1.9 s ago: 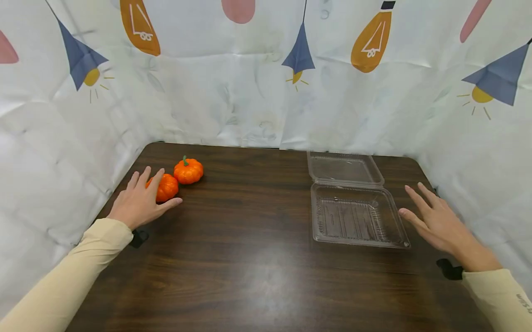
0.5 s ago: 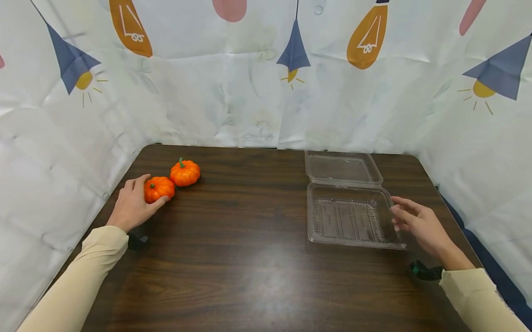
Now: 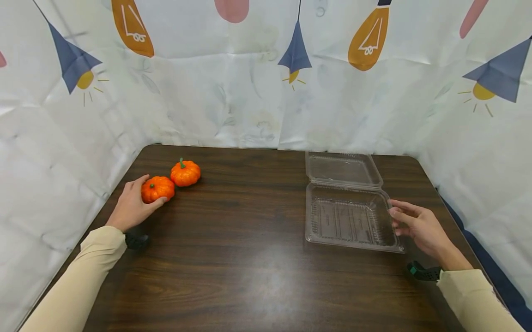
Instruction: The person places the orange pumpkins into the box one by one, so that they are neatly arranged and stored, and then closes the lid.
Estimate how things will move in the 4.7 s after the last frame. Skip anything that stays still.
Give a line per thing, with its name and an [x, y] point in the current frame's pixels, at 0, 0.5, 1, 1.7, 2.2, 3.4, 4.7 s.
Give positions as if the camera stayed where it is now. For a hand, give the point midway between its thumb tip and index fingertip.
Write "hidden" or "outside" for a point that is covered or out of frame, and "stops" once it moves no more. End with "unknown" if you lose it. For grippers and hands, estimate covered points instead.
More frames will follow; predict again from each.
orange pumpkin with short stem: [158, 190] [155, 190] [154, 186] [164, 182] [175, 179] [201, 178] [230, 184]
clear plastic clamshell box: [349, 202] [347, 203] [342, 204] [330, 203] [321, 202] [305, 201] [288, 202]
left hand: [145, 187] [141, 190] [140, 186] [150, 181] [162, 179] [190, 178] [220, 185]
right hand: [384, 208] [382, 209] [377, 210] [365, 209] [355, 208] [339, 205] [321, 204]

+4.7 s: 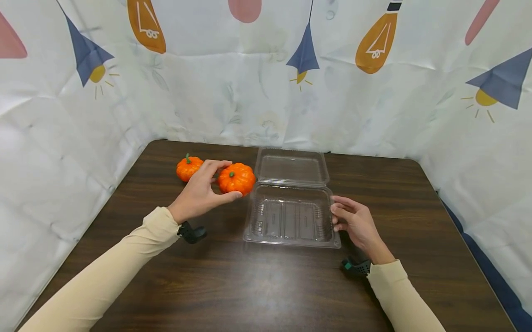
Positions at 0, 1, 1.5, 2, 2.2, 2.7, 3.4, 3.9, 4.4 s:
orange pumpkin with short stem: [237, 180] [258, 186] [267, 190] [276, 193] [279, 191] [284, 191] [292, 197] [297, 202] [300, 209]
left hand: [227, 180] [250, 187] [259, 190] [269, 193] [272, 192] [277, 192] [286, 198] [293, 203] [295, 210]

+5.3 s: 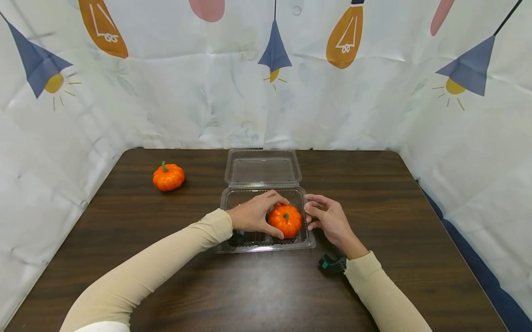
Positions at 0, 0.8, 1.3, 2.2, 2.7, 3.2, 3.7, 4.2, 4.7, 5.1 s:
left hand: [280, 223] [275, 218] [269, 208] [233, 183] [207, 170] [182, 162] [158, 156] [147, 162] [146, 170] [148, 175]

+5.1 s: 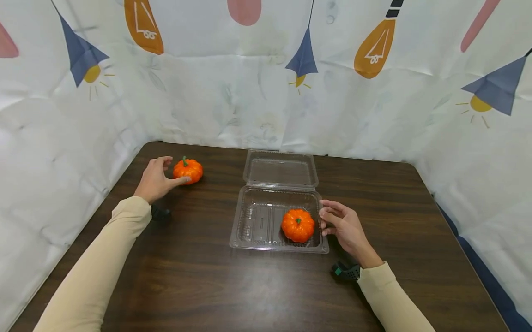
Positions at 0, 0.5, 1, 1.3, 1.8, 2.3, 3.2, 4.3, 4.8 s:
orange pumpkin with long stem: [188, 172] [189, 170] [188, 170] [187, 169] [189, 167] [195, 164] [210, 166] [230, 175] [243, 181]
left hand: [169, 168] [173, 170] [174, 170] [172, 168] [172, 166] [178, 162] [191, 163] [210, 173] [222, 180]

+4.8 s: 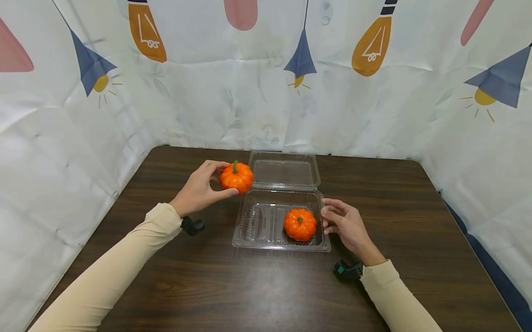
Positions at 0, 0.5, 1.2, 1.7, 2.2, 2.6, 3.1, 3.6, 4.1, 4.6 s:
orange pumpkin with long stem: [237, 178] [247, 186] [256, 196] [262, 204] [266, 209] [268, 210] [269, 212] [269, 214] stops
left hand: [224, 180] [234, 188] [245, 199] [251, 205] [257, 210] stops

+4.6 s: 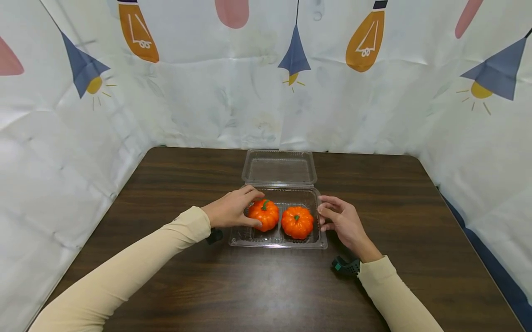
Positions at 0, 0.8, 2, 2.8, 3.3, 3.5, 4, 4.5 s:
left hand: [255, 212] [244, 196] [224, 173] [232, 167] [236, 165] stops

